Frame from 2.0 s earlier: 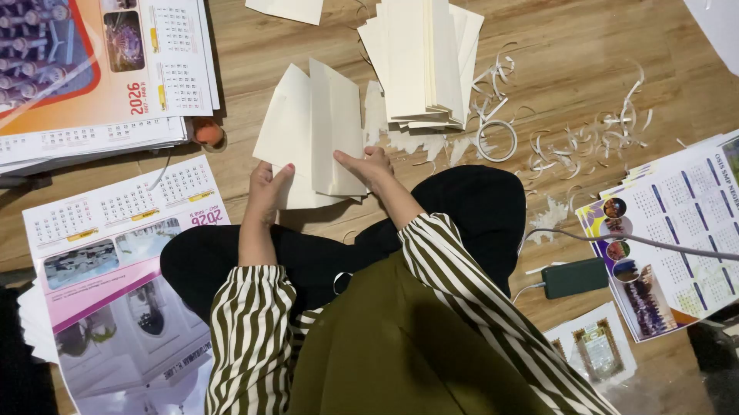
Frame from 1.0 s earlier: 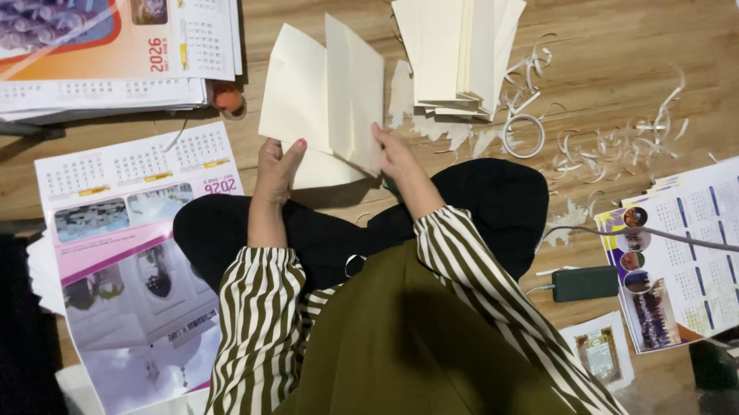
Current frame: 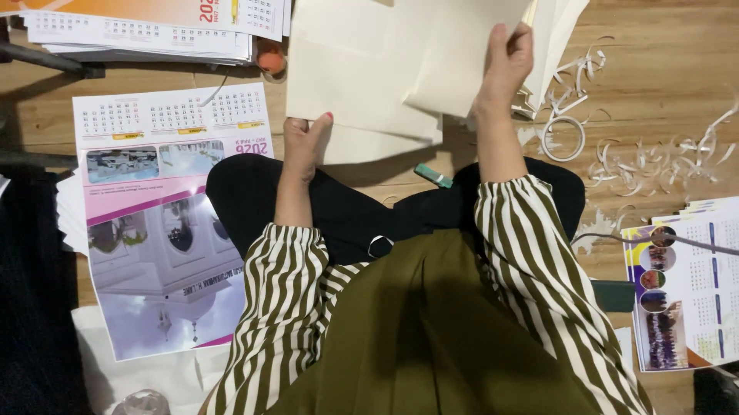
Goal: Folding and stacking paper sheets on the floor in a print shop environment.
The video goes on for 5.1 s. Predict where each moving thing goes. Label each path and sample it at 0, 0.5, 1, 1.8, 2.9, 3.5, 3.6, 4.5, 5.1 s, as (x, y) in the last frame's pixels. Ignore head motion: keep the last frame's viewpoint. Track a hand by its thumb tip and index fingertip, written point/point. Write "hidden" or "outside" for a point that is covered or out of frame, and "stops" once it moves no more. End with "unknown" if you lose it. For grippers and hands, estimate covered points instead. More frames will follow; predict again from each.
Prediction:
bundle of cream paper sheets: (387, 71) (336, 74) (369, 80) (367, 57) (390, 135) (389, 120) (387, 123) (407, 102) (367, 106)
cream paper sheet: outside outside outside outside outside outside outside (383, 91) hidden
left hand: (327, 116)/(311, 129) (328, 130)/(322, 121) (353, 143)/(346, 126) (313, 125)/(284, 82) (347, 25)/outside outside outside (381, 166)/(388, 143) (349, 122)/(331, 98)
right hand: (499, 23)/(500, 39) (383, 121)/(383, 127) (415, 101)/(416, 107) (403, 112)/(413, 94) (417, 145)/(420, 135) (416, 130)/(416, 127) (416, 133)/(416, 128) (412, 127)/(416, 111) (412, 141)/(424, 103)

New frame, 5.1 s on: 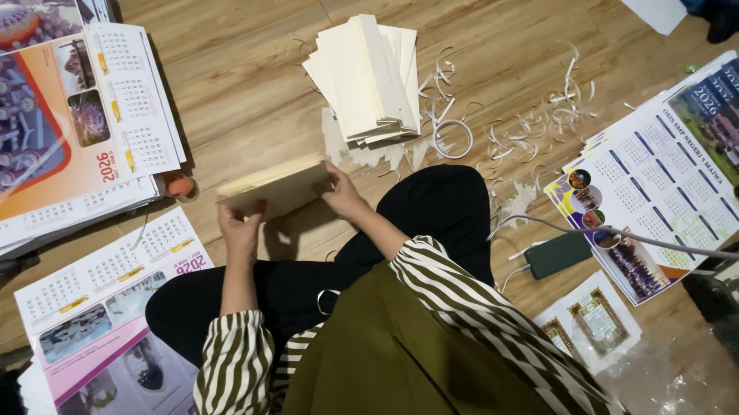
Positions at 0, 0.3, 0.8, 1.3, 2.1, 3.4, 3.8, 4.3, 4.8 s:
bundle of cream paper sheets: (277, 188) (269, 179) (281, 204) (252, 188) (307, 181) (298, 176) (307, 185) (296, 177) (274, 174)
left hand: (266, 206)/(243, 195) (243, 196)/(235, 188) (270, 200)/(281, 194) (236, 216)/(160, 231) (290, 212)/(260, 194) (245, 197)/(196, 187) (263, 205)/(250, 186) (250, 198)/(240, 195) (281, 199)/(269, 198)
right hand: (330, 198)/(324, 165) (316, 171)/(345, 134) (311, 206)/(310, 190) (310, 190)/(301, 182) (334, 186)/(336, 179) (344, 179)/(345, 163) (355, 191)/(354, 176) (344, 198)/(349, 188) (323, 210)/(330, 205)

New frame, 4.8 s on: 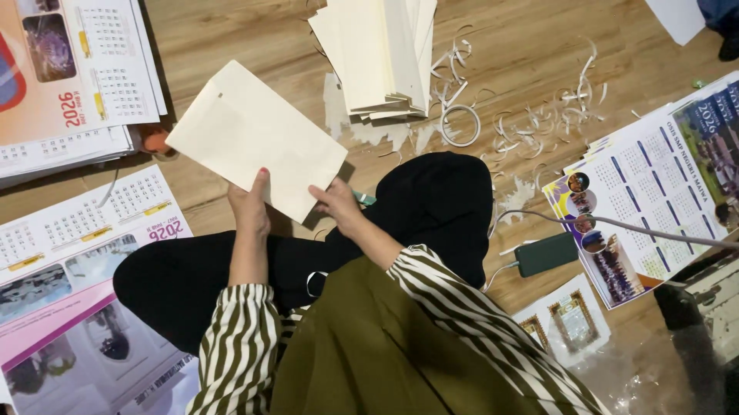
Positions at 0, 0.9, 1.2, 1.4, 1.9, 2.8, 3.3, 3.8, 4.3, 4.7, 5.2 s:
bundle of cream paper sheets: (257, 141) (275, 160) (275, 165) (286, 166) (282, 172) (278, 177) (279, 176) (280, 184) (275, 174) (274, 155) (275, 153)
left hand: (264, 169)/(250, 167) (270, 176)/(235, 161) (276, 182)/(266, 146) (288, 179)/(289, 158) (289, 165)/(278, 146) (294, 171)/(289, 181) (293, 171)/(289, 178) (293, 180)/(286, 176) (289, 162)/(281, 163) (285, 148)/(264, 134) (307, 182)/(290, 125)
right hand: (311, 187)/(317, 180) (315, 176)/(323, 169) (315, 178)/(324, 170) (323, 181)/(330, 166) (321, 181)/(316, 161) (302, 171)/(296, 156) (287, 158)/(282, 129) (305, 204)/(297, 171) (319, 232)/(307, 197) (331, 242)/(318, 204) (332, 234)/(321, 204)

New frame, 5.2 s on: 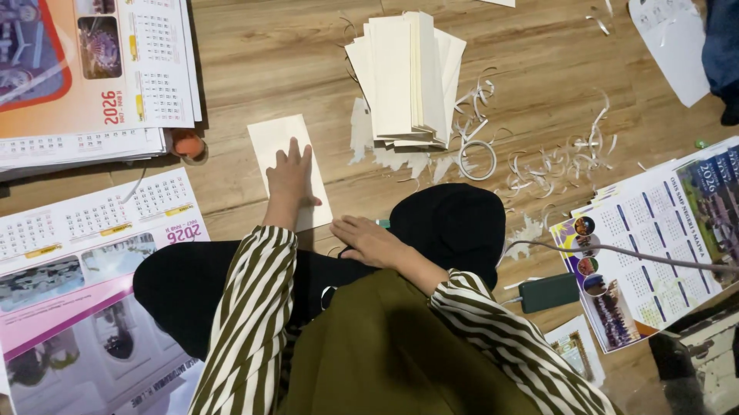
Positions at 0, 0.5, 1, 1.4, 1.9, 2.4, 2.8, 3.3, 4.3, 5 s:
bundle of cream paper sheets: (290, 173) (290, 175) (290, 176) (293, 179) (296, 189) (296, 185) (292, 183) (307, 179) (302, 179) (324, 192)
small teal stapler: (382, 224) (351, 218) (329, 211) (317, 168) (303, 139) (310, 156) (343, 240) (384, 214) stops
left hand: (319, 204)/(307, 147) (315, 211)/(307, 149) (310, 214)/(305, 151) (310, 205)/(300, 154) (320, 227)/(300, 165) (318, 223)/(300, 161) (318, 224)/(293, 158) (316, 205)/(286, 202) (262, 190)/(285, 188) (302, 205)/(295, 205)
right hand: (341, 257)/(331, 227) (354, 226)/(353, 215) (333, 213)/(330, 205) (322, 169)/(318, 166) (307, 139)/(305, 134) (309, 155)/(310, 151) (345, 241)/(346, 235) (347, 218)/(352, 209) (356, 203)/(356, 200) (338, 215)/(348, 197)

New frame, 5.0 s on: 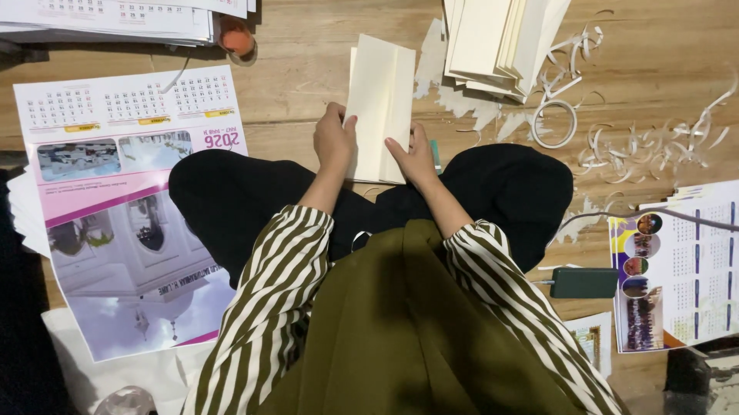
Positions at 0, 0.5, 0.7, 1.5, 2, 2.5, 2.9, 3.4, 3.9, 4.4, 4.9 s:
bundle of cream paper sheets: (381, 110) (373, 93) (380, 119) (360, 104) (374, 118) (383, 112) (382, 111) (388, 108) (364, 107) (325, 90) (379, 126)
left hand: (353, 119)/(346, 116) (347, 103)/(340, 101) (361, 126)/(348, 123) (341, 109)/(329, 108) (359, 133)/(344, 122) (369, 132)/(353, 114) (369, 133)/(351, 118) (371, 127)/(351, 110) (348, 119)/(339, 117) (297, 99)/(287, 92) (361, 132)/(346, 124)
right hand: (389, 140)/(405, 123) (403, 136)/(411, 126) (390, 143)/(399, 132) (407, 135)/(404, 138) (407, 136)/(404, 141) (403, 136)/(400, 138) (403, 134)/(399, 134) (406, 133)/(401, 134) (409, 130)/(396, 133) (407, 138)/(404, 139) (401, 137)/(399, 134)

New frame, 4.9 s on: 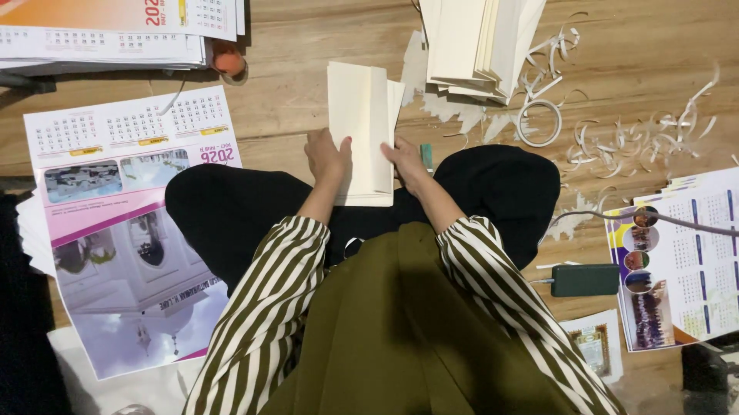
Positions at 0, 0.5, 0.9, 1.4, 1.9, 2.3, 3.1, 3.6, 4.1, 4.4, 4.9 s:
bundle of cream paper sheets: (363, 134) (371, 123) (373, 116) (377, 128) (368, 127) (364, 127) (329, 112) (330, 117) stops
small teal stapler: (426, 157) (426, 157) (426, 157) (426, 157) (426, 157) (426, 157) (426, 157) (396, 148) (330, 100) (308, 39) (337, 109)
left hand: (346, 141)/(331, 134) (363, 152)/(326, 120) (358, 154)/(333, 122) (375, 144)/(372, 109) (346, 130)/(343, 134) (312, 134)/(308, 141) (363, 149)/(359, 106) (357, 158)/(341, 97) stops
right hand: (383, 143)/(382, 140) (388, 144)/(384, 144) (392, 148)/(384, 140) (402, 115)/(400, 115) (405, 119)/(402, 125) (421, 113)/(418, 121) (368, 154)/(366, 163) (404, 159)/(413, 153) (359, 124)/(358, 120) (343, 61)/(340, 55) (370, 127)/(368, 122)

